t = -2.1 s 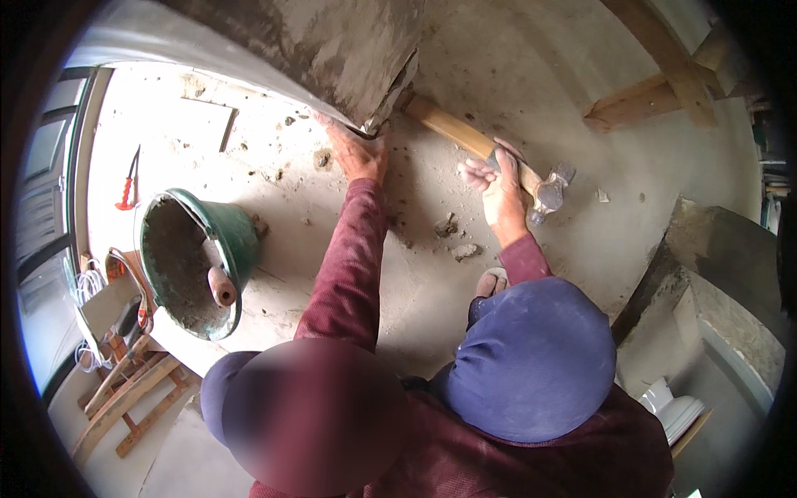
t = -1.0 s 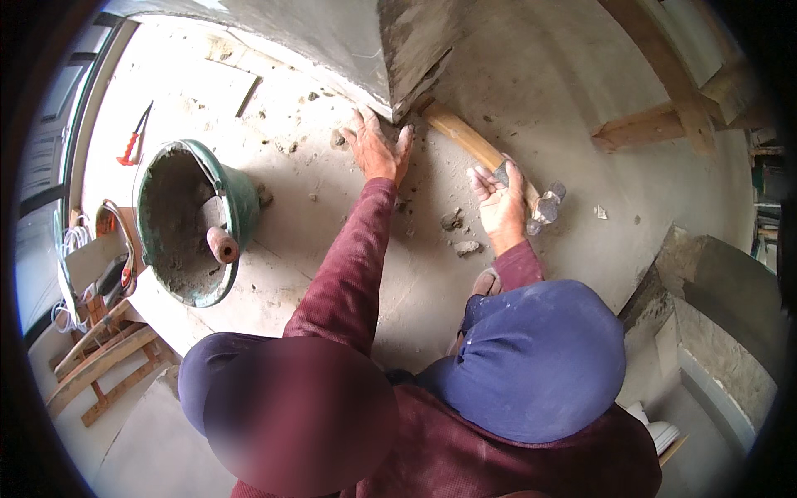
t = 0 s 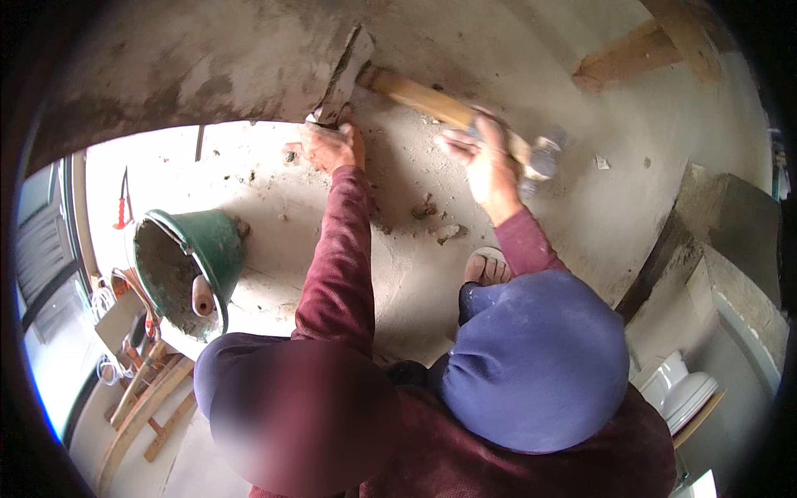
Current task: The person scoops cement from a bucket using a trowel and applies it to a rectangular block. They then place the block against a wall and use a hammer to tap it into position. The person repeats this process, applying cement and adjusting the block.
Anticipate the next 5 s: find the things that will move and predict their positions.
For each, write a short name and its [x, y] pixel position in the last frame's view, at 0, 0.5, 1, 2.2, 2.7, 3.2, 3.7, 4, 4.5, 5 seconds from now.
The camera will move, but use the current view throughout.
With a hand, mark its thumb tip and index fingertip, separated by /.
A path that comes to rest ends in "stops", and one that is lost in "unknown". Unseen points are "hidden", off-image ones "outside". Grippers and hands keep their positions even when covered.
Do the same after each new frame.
small rectangular tile block: [345, 75] [335, 83] [335, 83] [362, 67] [359, 63] [362, 67] [344, 75] [342, 70] [337, 78] [334, 84]
left hand: [346, 127]/[300, 119] [339, 137]/[302, 139] [329, 138]/[308, 139] [353, 111]/[323, 113] [353, 118]/[314, 112] [353, 114]/[320, 111] [342, 124]/[302, 121] [339, 114]/[315, 120] [335, 122]/[314, 124] [334, 126]/[308, 134]
right hand: [485, 119]/[469, 113] [482, 127]/[461, 124] [476, 119]/[456, 120] [508, 131]/[492, 131] [486, 120]/[472, 116] [489, 130]/[474, 123] [500, 124]/[486, 114] [468, 122]/[455, 113] [482, 129]/[469, 120] [469, 130]/[454, 122]

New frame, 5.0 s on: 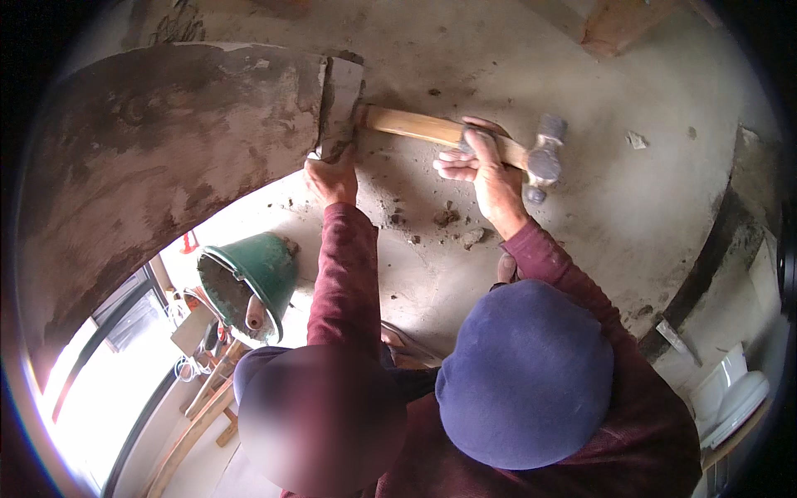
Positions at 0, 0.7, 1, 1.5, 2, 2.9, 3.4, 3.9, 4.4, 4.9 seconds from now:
wooden-handled ball-peen hammer: [461, 136] [452, 123] [456, 121] [475, 106] [458, 110] [456, 99] [453, 95] [460, 90] [457, 103] [464, 100]
small rectangular tile block: [339, 107] [337, 103] [339, 101] [333, 108] hidden hidden [323, 130] [323, 128] [315, 132] [339, 96]
left hand: [348, 147]/[327, 158] [348, 144]/[328, 152] [352, 143]/[333, 152] [369, 133]/[310, 136] [365, 138]/[332, 137] [368, 134]/[323, 138] [365, 132]/[319, 139] [363, 132]/[313, 135] [362, 140]/[309, 147] [370, 143]/[359, 116]
right hand: [470, 133]/[459, 124] [464, 120]/[452, 114] [472, 125]/[455, 119] [518, 103]/[500, 113] [499, 97]/[488, 110] [496, 88]/[486, 101] [496, 85]/[485, 96] [505, 82]/[498, 83] [488, 91]/[481, 90] [483, 93]/[468, 95]

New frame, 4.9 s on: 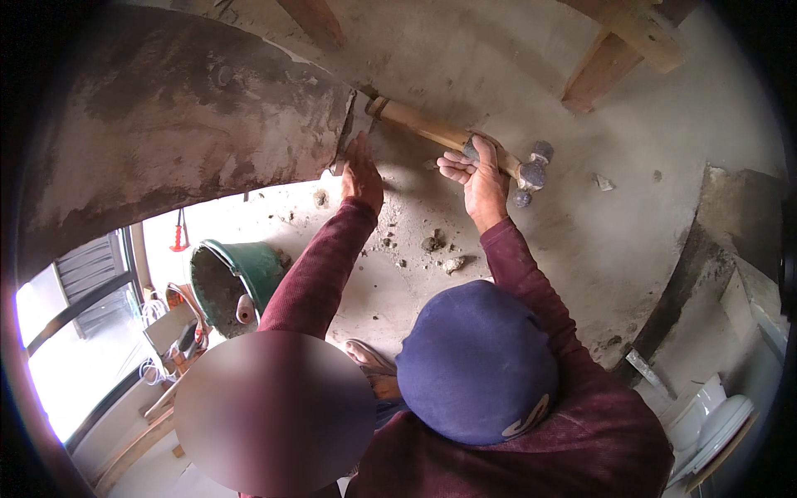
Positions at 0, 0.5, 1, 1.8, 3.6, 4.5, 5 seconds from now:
wooden-handled ball-peen hammer: [461, 141] [450, 148] [448, 147] [548, 216] [528, 246] stops
cement trowel with reddish handle: [244, 303] [244, 303] [244, 303] [244, 303] [509, 123] [443, 90] [439, 82]
small rectangular tile block: [357, 124] [356, 124] [354, 127] [352, 140] [352, 140] [361, 124] [360, 121]
left hand: [372, 173]/[367, 147] [404, 173]/[368, 141] [411, 176]/[368, 142] [441, 180]/[407, 155] [398, 171]/[395, 153] [354, 170]/[357, 151] [360, 172]/[356, 155]
right hand: [477, 137]/[464, 139] [460, 145]/[447, 142] [461, 146]/[452, 142] [530, 229]/[546, 220] [550, 187]/[555, 158] [481, 110]/[486, 120] [478, 112]/[487, 111]

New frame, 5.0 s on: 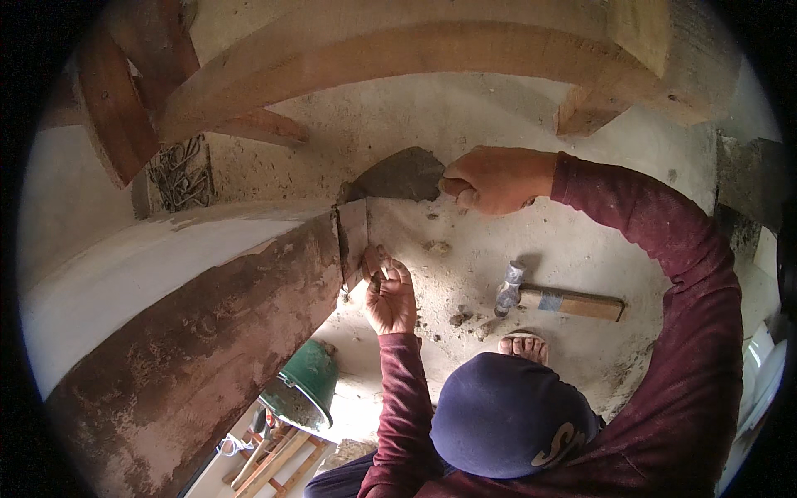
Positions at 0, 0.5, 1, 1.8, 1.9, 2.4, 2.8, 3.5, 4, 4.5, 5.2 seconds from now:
cement trowel with reddish handle: [417, 178] [395, 171] [384, 166] [269, 414] [291, 407] [434, 273] [418, 246] [418, 255] [425, 263] [427, 266] [301, 407]
left hand: [372, 277]/[364, 255] [372, 279]/[363, 256] [378, 278]/[365, 255] [434, 293]/[430, 278] [460, 297]/[441, 277] [508, 327]/[517, 311] [392, 412]/[395, 390] [348, 451]/[346, 429] [339, 457]/[339, 434] [341, 453]/[342, 428] outside/[358, 478]
right hand: [468, 195]/[477, 192] [458, 180]/[463, 171] [461, 170]/[459, 169] [334, 413]/[307, 415] [334, 400]/[314, 401] [491, 325]/[487, 309] [460, 282]/[459, 281] [451, 299]/[455, 296] [457, 313]/[456, 299] [463, 314]/[460, 287] [365, 394]/[340, 386]

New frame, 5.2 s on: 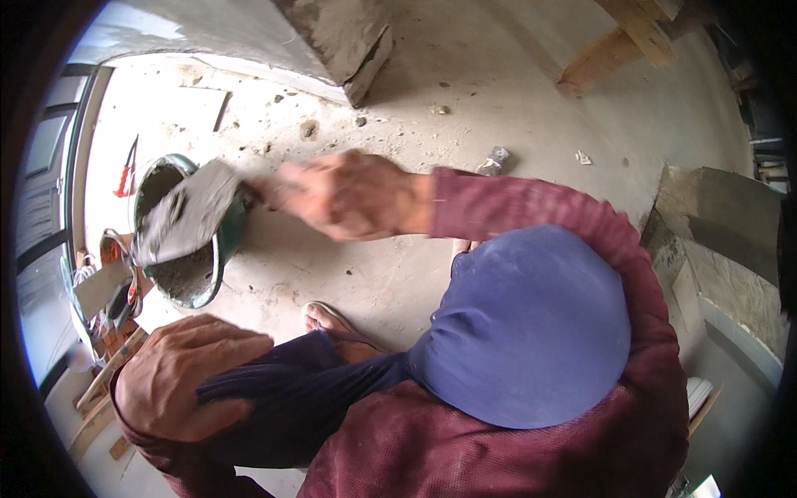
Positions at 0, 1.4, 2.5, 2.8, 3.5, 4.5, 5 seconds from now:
cement trowel with reddish handle: [212, 205] [446, 82] [458, 100] [455, 92] [446, 136] [431, 104] [441, 105]
left hand: [241, 404]/[267, 334] [241, 273]/[251, 216] [239, 292]/[244, 231] [242, 282]/[251, 223] [238, 302]/[243, 242] [241, 314]/[248, 259] [244, 317]/[253, 260]
right hand: [321, 200]/[294, 177] [470, 108]/[471, 131] [492, 132]/[495, 153] [477, 142]/[472, 141] [480, 179]/[470, 184] [470, 146]/[468, 124] [485, 158]/[491, 144]

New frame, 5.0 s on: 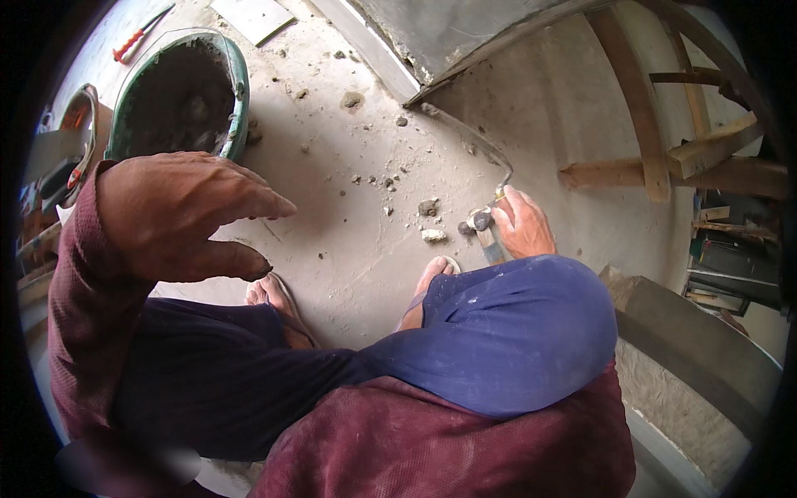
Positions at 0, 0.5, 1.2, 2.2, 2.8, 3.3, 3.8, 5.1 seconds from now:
cement trowel with reddish handle: [483, 146] [480, 139] [251, 22] [209, 126] stops
left hand: [246, 268]/[279, 203] [254, 272]/[275, 212] [122, 309]/[116, 264] [127, 72]/[127, 66] [130, 68]/[127, 75] [106, 99]/[106, 114] [89, 104]/[85, 118] [101, 108]/[101, 106]
right hand: [497, 206]/[505, 196] [490, 205]/[500, 185] [383, 106]/[349, 50] [484, 253]/[469, 208] [463, 221]/[453, 184] [487, 215]/[459, 177] [486, 236]/[457, 189] [455, 266]/[430, 212]

